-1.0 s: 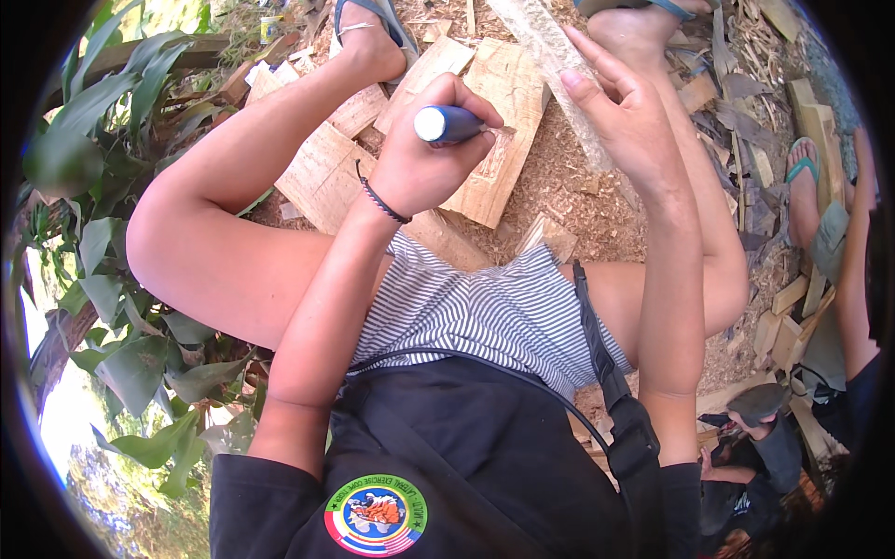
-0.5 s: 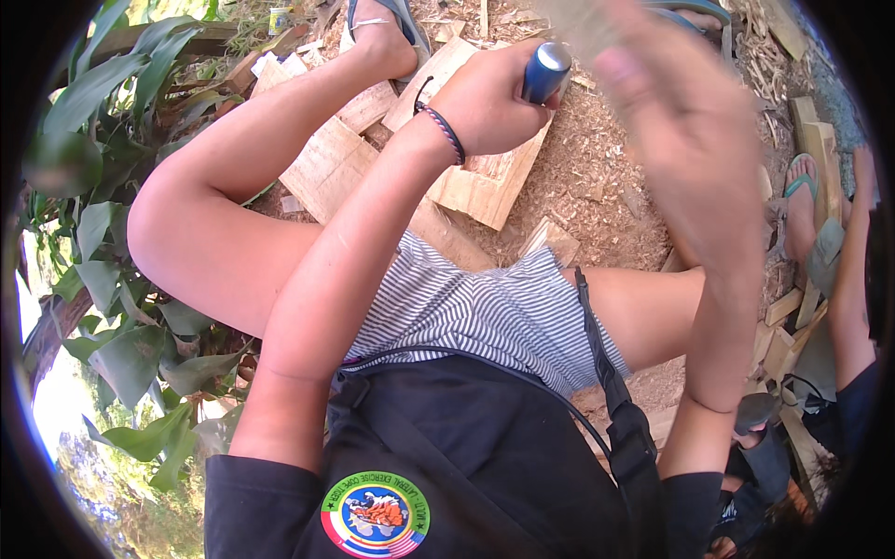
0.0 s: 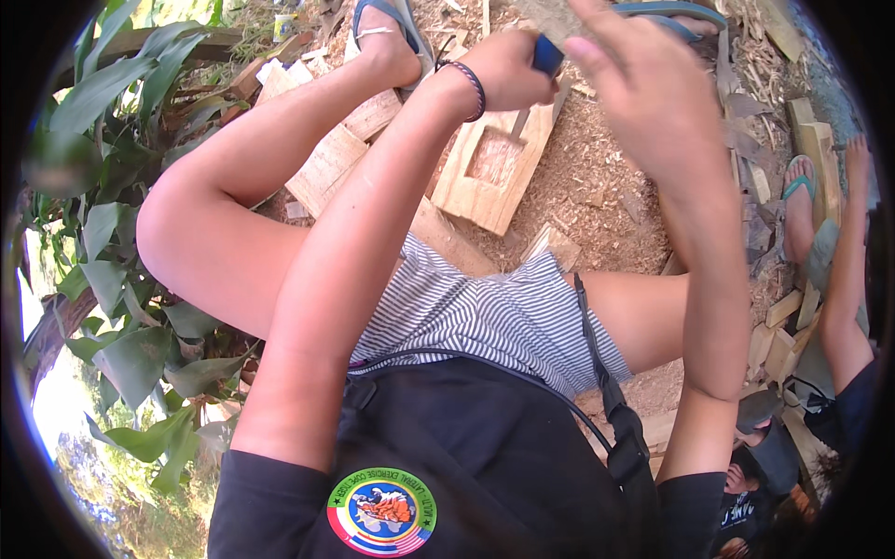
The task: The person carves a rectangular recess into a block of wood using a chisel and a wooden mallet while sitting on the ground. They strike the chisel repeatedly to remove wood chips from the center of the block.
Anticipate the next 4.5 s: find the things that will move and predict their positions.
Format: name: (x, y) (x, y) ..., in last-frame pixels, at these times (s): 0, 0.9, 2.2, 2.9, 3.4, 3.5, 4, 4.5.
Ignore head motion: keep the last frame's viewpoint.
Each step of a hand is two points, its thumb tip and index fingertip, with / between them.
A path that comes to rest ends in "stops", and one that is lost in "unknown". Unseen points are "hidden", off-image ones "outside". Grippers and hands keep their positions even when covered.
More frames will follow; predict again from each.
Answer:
blue-handled chisel: (541, 67) (478, 91) (569, 90) (514, 56) (513, 80) (514, 81) (533, 99) (527, 57)
wooden stick mallet: (562, 21) (617, 71) (690, 69) (734, 84) (657, 80) (650, 79) (642, 66) (557, 13)
left hand: (546, 94)/(545, 80) (507, 117)/(499, 97) (558, 115)/(566, 98) (533, 88)/(536, 72) (525, 109)/(530, 94) (526, 111)/(531, 96) (536, 126)/(543, 110) (539, 87)/(538, 69)
right hand: (595, 43)/outside (645, 71)/(649, 28) (622, 71)/outside (641, 62)/outside (631, 80)/(620, 10) (630, 81)/(622, 11) (597, 83)/(579, 8) (595, 58)/(589, 2)

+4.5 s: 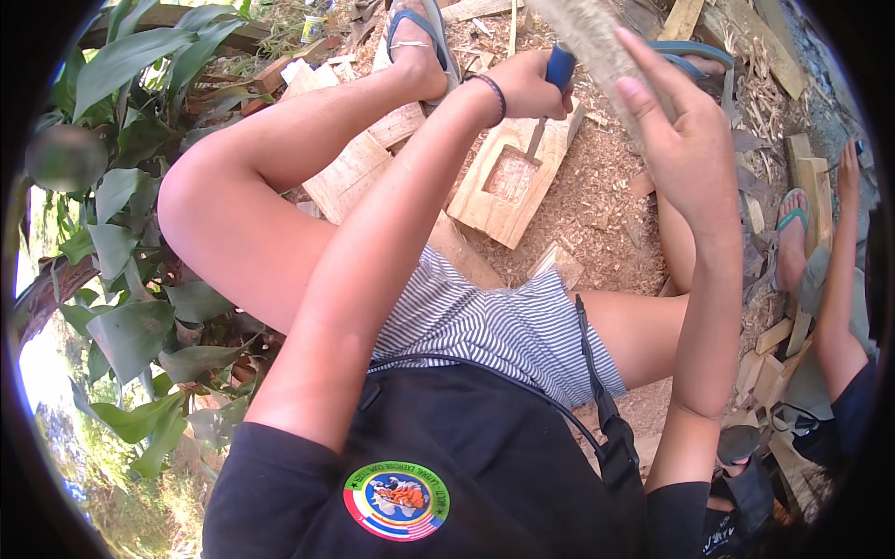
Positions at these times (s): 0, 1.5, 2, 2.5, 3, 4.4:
blue-handled chisel: (555, 81) (537, 106) (515, 78) (483, 60) (514, 86) (508, 104)
wooden stick mallet: (594, 45) (622, 84) (569, 43) (647, 56) (606, 85) (575, 71)
left hand: (564, 110)/(564, 93) (541, 125)/(546, 114) (531, 95)/(531, 87) (507, 67)/(499, 58) (534, 109)/(532, 97) (522, 124)/(521, 112)
right hand: (623, 88)/(621, 39) (616, 100)/(632, 43) (588, 28)/(582, 1) outside (626, 69)/(615, 7) (610, 85)/(608, 36)

